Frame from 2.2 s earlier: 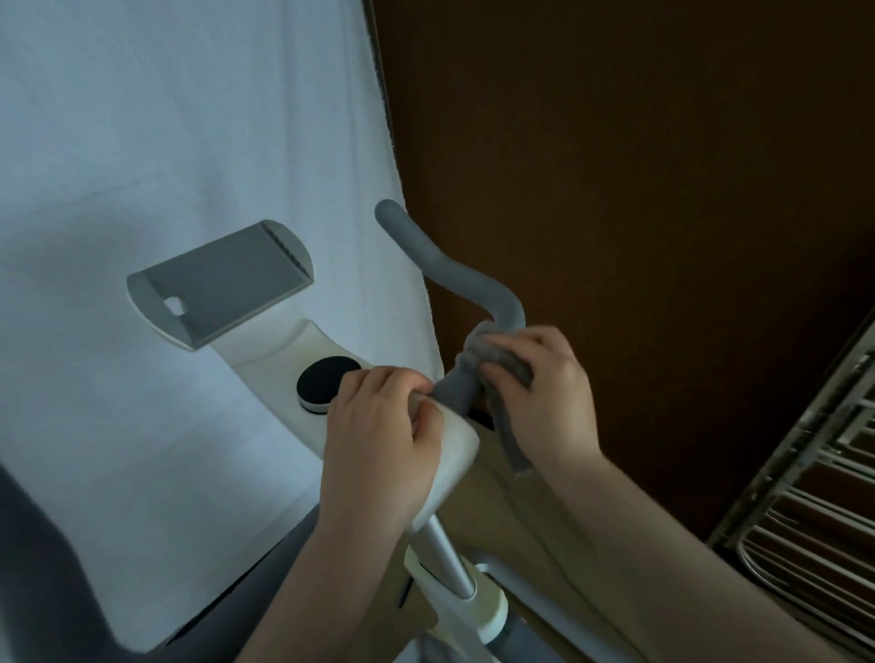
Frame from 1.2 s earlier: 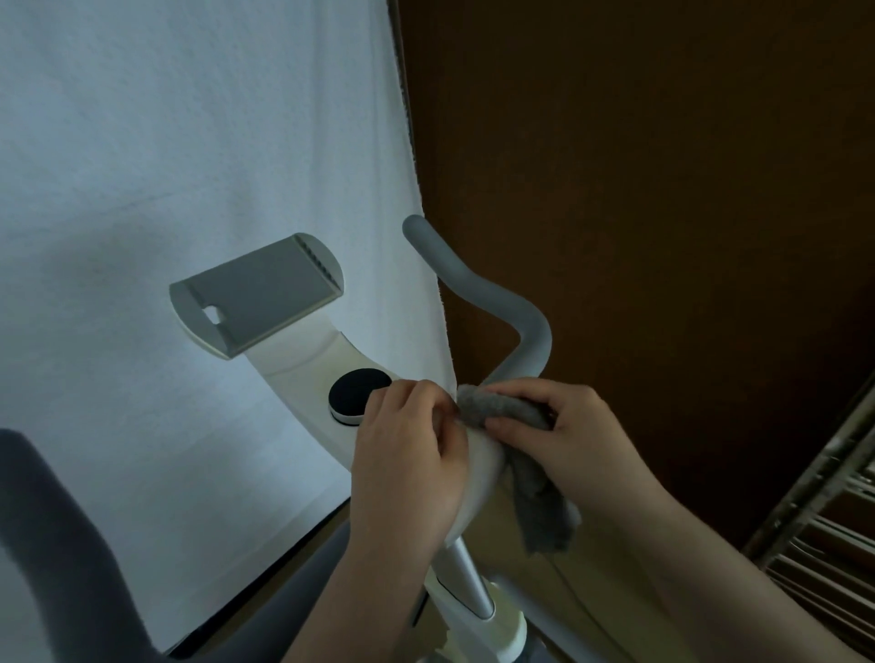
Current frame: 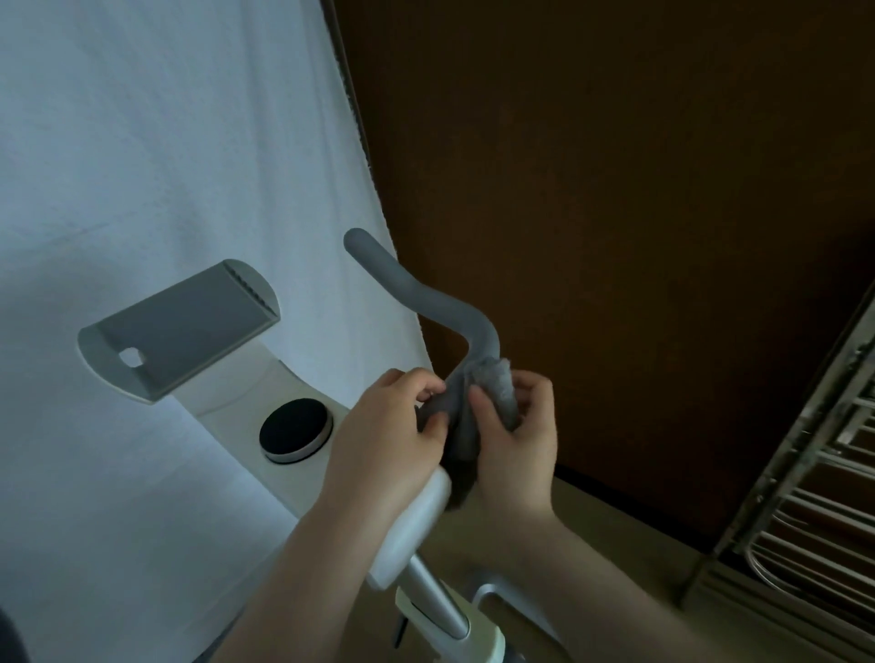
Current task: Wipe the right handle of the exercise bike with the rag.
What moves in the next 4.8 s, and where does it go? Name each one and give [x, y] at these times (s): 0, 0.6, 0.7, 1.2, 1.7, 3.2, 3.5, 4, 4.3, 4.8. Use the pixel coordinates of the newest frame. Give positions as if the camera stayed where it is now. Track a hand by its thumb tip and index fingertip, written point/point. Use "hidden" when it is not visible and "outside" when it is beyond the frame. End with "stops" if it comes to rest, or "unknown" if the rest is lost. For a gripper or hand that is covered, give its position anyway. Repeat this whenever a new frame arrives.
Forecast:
gray rag: [485, 399] [485, 400] [488, 407] [460, 383] [419, 403] [464, 367] [485, 365] [493, 371] [493, 374] [496, 379]
left hand: [447, 403]/[451, 382] [444, 405]/[448, 384] [443, 406]/[447, 385] [407, 426]/[407, 426] [360, 414]/[380, 407] [436, 385]/[436, 378] [445, 387]/[442, 385] [446, 386]/[444, 383] [471, 365]/[469, 362] [461, 358]/[471, 355]
right hand: [476, 392]/[497, 378] [494, 369]/[506, 381] [477, 386]/[492, 395] [445, 377]/[448, 358] [403, 395]/[404, 383] [459, 362]/[464, 347] [481, 358]/[491, 344] [486, 351]/[495, 342] [488, 347]/[499, 354] [496, 362]/[501, 345]

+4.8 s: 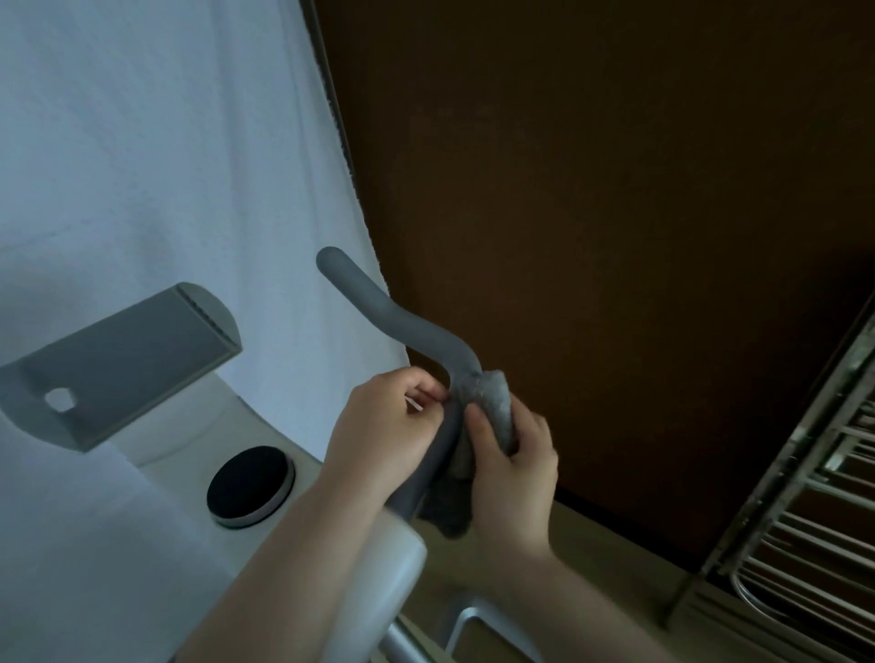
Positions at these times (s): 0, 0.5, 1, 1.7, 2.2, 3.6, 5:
gray rag: [479, 421] [478, 398] [477, 389] [422, 428] [402, 462] [468, 423] [467, 382]
left hand: [441, 396]/[452, 392] [437, 398]/[447, 395] [437, 396]/[444, 396] [389, 481]/[393, 472] [339, 475]/[342, 463] [453, 400]/[453, 392] [454, 406]/[452, 400]
right hand: [479, 402]/[485, 382] [475, 382]/[480, 377] [472, 369]/[477, 372] [393, 432]/[410, 418] [371, 464]/[372, 455] [466, 396]/[477, 389] [460, 394]/[461, 358]

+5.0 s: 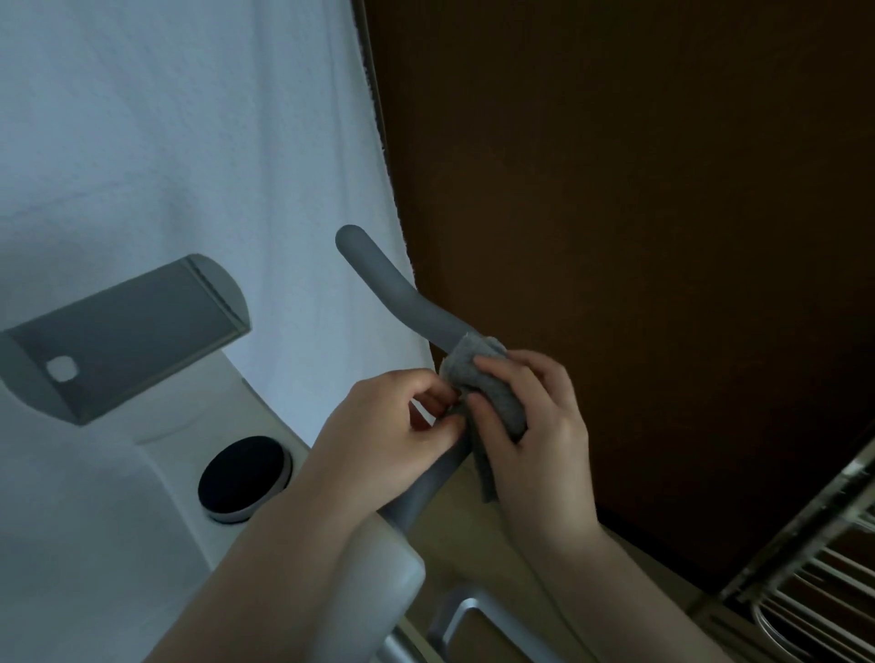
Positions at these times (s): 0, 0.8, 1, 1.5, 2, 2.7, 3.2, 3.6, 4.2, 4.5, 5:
gray rag: [485, 387] [487, 393] [486, 397] [486, 391] [490, 394] [470, 356] [470, 357] [460, 347] [455, 349] [454, 345] [480, 360]
right hand: [476, 399]/[481, 359] [482, 396]/[487, 357] [484, 401]/[489, 358] [473, 396]/[479, 364] [475, 399]/[478, 362] [465, 361]/[463, 340] [468, 374]/[466, 346] [457, 368]/[446, 347] [449, 358]/[442, 327] [454, 345]/[451, 313] [479, 364]/[483, 330]

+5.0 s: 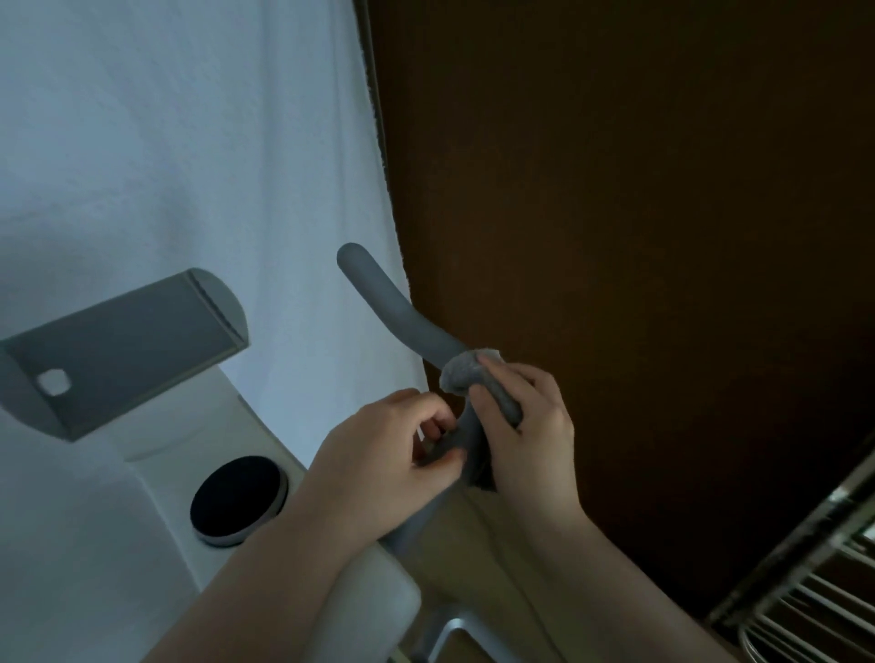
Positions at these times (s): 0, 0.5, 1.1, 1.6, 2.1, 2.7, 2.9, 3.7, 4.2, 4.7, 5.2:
gray rag: [479, 383] [474, 406] [476, 390] [442, 353] [434, 346] [426, 340] [419, 334] [394, 312] [396, 316] [389, 306] [368, 286]
left hand: [468, 449]/[462, 435] [469, 450]/[461, 438] [464, 453]/[462, 435] [482, 439]/[468, 416] [484, 432]/[476, 403] [483, 422]/[471, 406] [483, 423]/[471, 407] [481, 419]/[465, 415] [480, 420]/[462, 415] [482, 420]/[462, 416] [475, 419]/[461, 412]
right hand: [478, 387]/[482, 353] [471, 417]/[481, 376] [482, 399]/[486, 359] [438, 366]/[426, 335] [432, 356]/[422, 327] [422, 351]/[413, 320] [419, 347]/[411, 314] [393, 324]/[390, 298] [394, 325]/[388, 297] [392, 319]/[383, 282] [370, 298]/[365, 267]

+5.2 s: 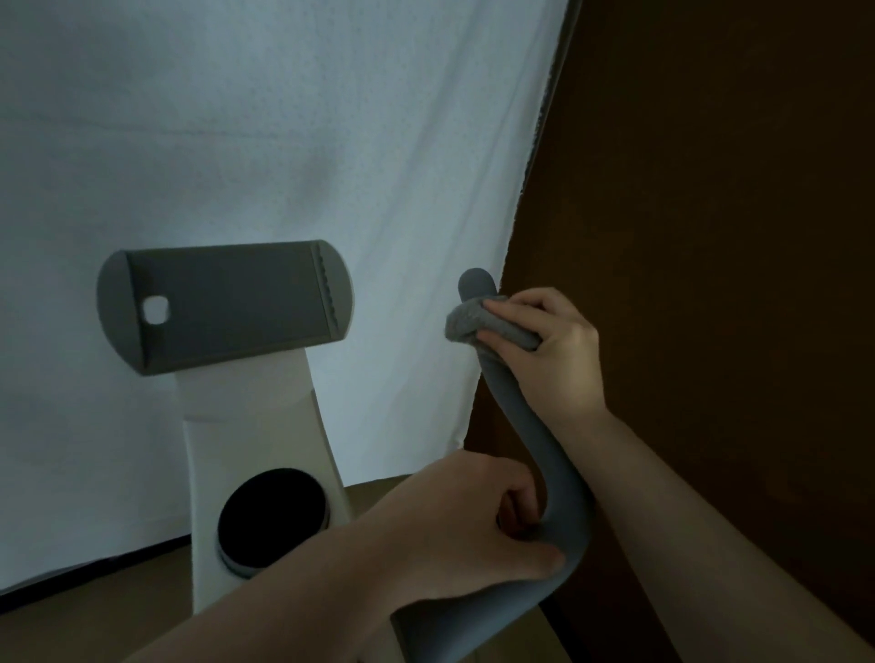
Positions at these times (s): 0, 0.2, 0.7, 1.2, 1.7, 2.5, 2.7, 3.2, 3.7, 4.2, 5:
gray rag: [484, 323] [475, 311] [466, 278] [440, 271] [451, 278] [448, 270] [466, 271] [457, 271] [490, 304] [529, 396] [563, 476]
left hand: [568, 546]/[547, 523] [573, 547]/[549, 524] [572, 549]/[549, 530] [573, 550]/[552, 527] [574, 542]/[549, 523] [571, 544]/[551, 521] [571, 542]/[550, 521] [569, 544]/[550, 521] [570, 550]/[550, 526] [569, 548]/[544, 529] [548, 594]/[546, 544]
right hand: [481, 337]/[489, 302] [481, 318]/[482, 291] [467, 283]/[466, 259] [447, 260]/[442, 267] [449, 278]/[450, 263] [453, 261]/[449, 266] [466, 274]/[466, 267] [457, 262]/[452, 256] [503, 299]/[496, 292] [534, 396]/[538, 397] [558, 489]/[566, 469]

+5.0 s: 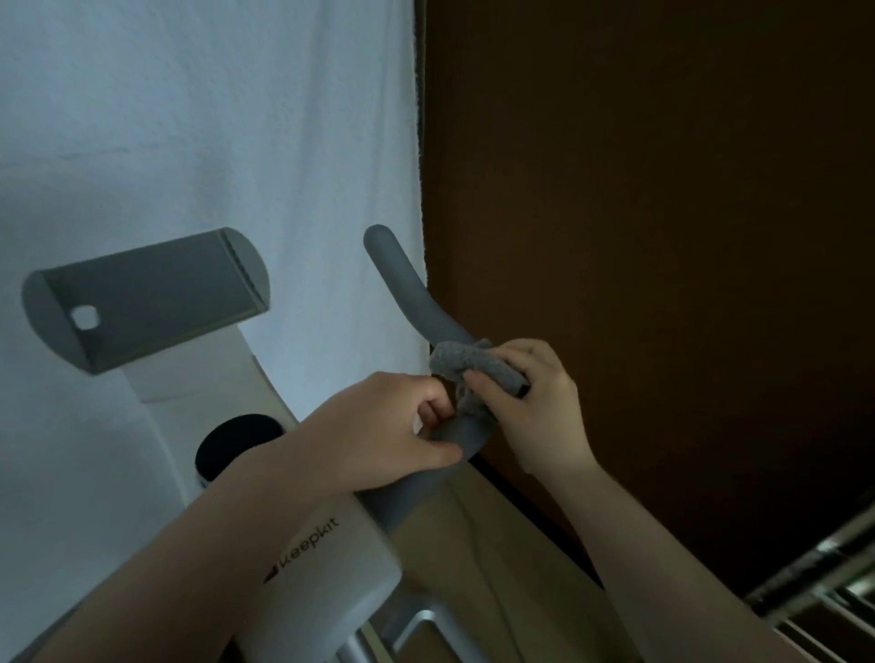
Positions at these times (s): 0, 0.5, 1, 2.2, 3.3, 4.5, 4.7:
gray rag: [472, 368] [451, 419] [409, 457] [383, 453] [426, 429] [441, 465] [422, 470]
left hand: [469, 446]/[465, 416] [410, 487]/[391, 476] [383, 489]/[367, 496] [322, 470]/[344, 464] [326, 476]/[349, 465] [392, 441]/[408, 449] [390, 442]/[403, 453]
right hand: [469, 377]/[474, 362] [450, 419]/[460, 401] [402, 469]/[405, 427] [365, 448]/[358, 422] [408, 453]/[414, 410] [427, 487]/[433, 441] [411, 494]/[412, 441]

